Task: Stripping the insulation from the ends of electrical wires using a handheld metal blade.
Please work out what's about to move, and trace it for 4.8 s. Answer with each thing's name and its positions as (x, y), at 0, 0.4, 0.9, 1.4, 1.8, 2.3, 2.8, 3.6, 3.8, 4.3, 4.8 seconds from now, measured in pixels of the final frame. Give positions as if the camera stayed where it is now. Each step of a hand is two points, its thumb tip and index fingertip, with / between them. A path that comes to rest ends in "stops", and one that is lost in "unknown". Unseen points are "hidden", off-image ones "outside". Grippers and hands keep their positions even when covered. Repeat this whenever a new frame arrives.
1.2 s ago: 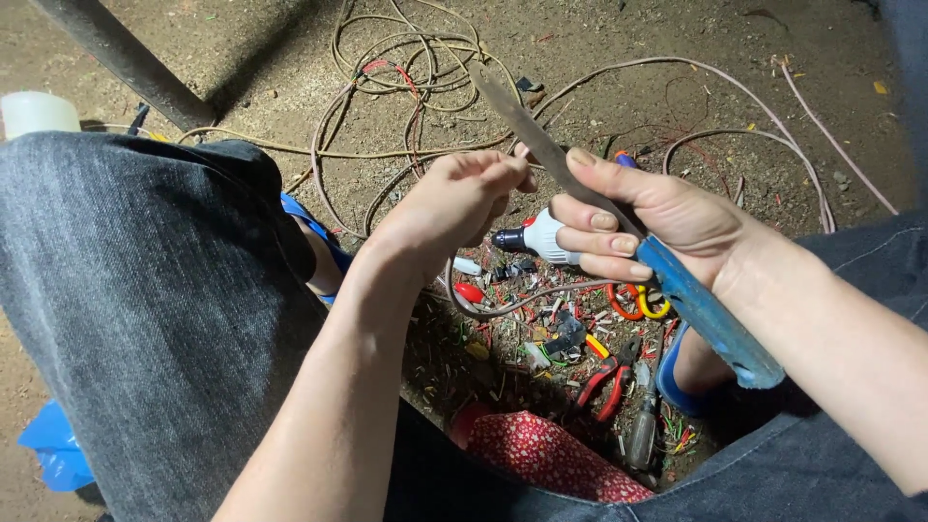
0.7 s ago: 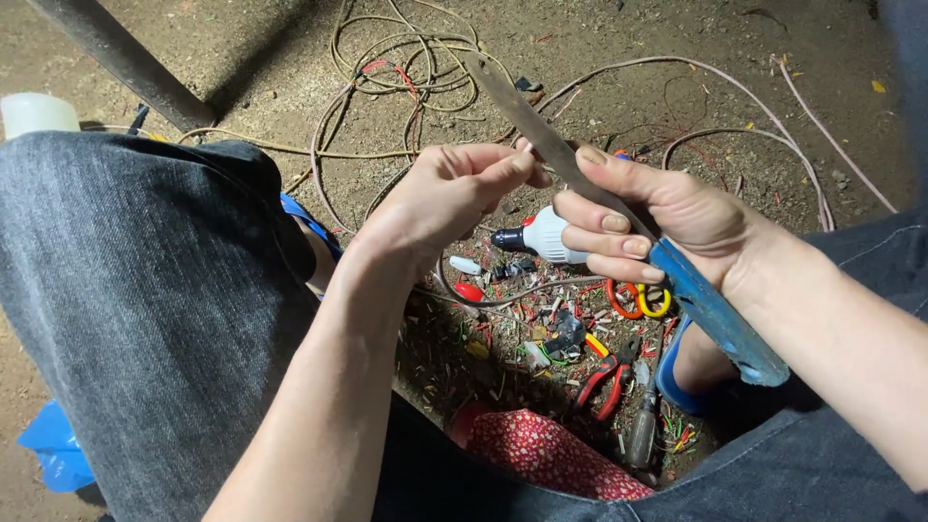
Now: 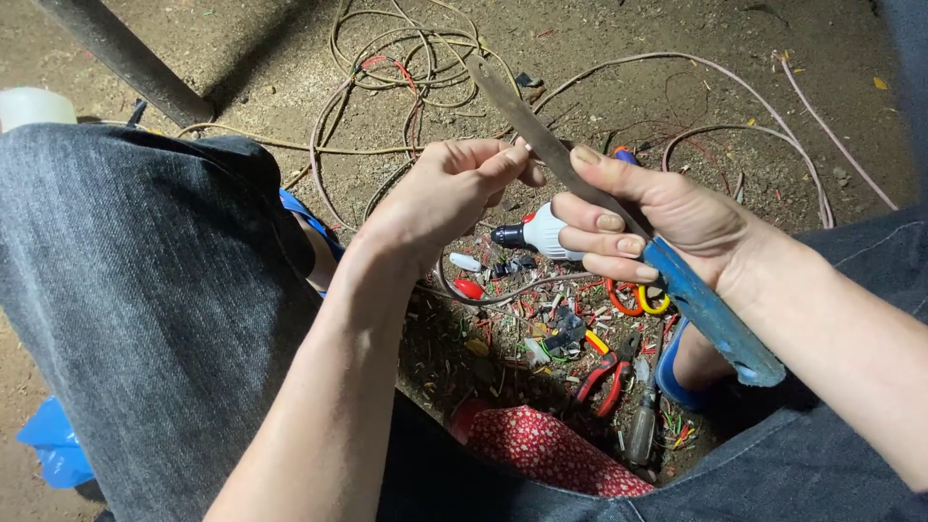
blue-handled knife: (628, 222) (625, 221) (626, 224) (635, 226) (673, 181) (630, 199) (629, 190) (629, 191) (640, 192) (636, 215) (638, 199)
pale pink electrical cable: (522, 146) (528, 152) (531, 151) (537, 153) (514, 139) (567, 140) (569, 143) (531, 129) (526, 126) (531, 129) (528, 107)
left hand: (527, 147)/(537, 187) (530, 162)/(536, 189) (517, 171)/(518, 193) (534, 163)/(525, 189) (511, 157)/(529, 164) (544, 158)/(557, 154) (561, 163)/(575, 170) (518, 139)/(544, 164) (506, 133)/(526, 158) (517, 141)/(535, 162) (516, 128)/(529, 122)
right hand: (586, 158)/(589, 185) (588, 156)/(579, 177) (584, 154)/(572, 176) (584, 148)/(554, 159) (615, 87)/(573, 119) (575, 139)/(587, 154) (567, 131)/(585, 149) (607, 87)/(562, 130) (647, 49)/(536, 120) (599, 124)/(542, 136) (611, 112)/(555, 105)

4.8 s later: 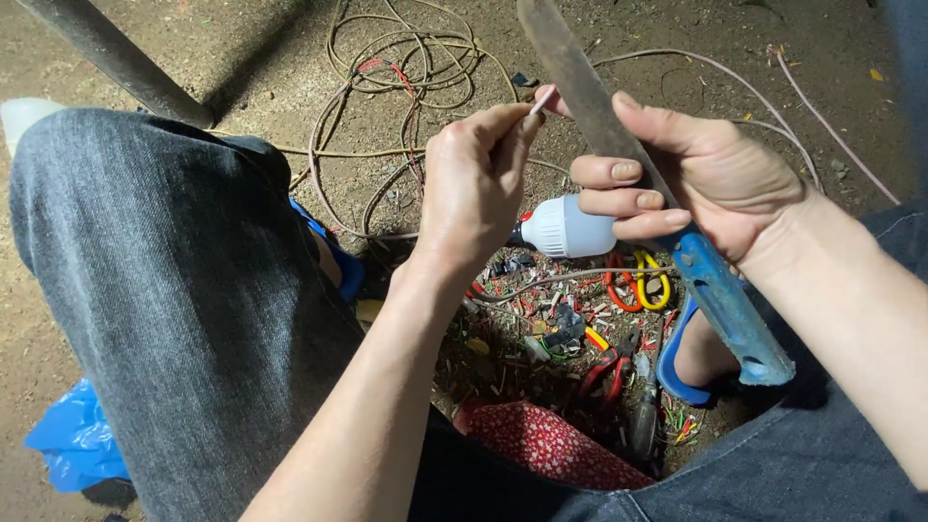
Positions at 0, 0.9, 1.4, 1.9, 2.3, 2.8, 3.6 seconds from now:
blue-handled knife: (652, 191) (649, 212) (649, 224) stops
pale pink electrical cable: (539, 104) (524, 119) (522, 128) (525, 129) (530, 135) stops
left hand: (528, 124)/(540, 119) (516, 117)/(535, 152) (523, 128)/(533, 165) (522, 135)/(531, 171) (523, 153)/(536, 167) (522, 142)/(545, 170) (526, 149)/(534, 145)
right hand: (626, 107)/(570, 100) (606, 131)/(552, 138) (600, 142)/(568, 157) (595, 144)/(573, 154) (591, 145)/(572, 148) (588, 151)/(577, 159) (594, 141)/(582, 152)

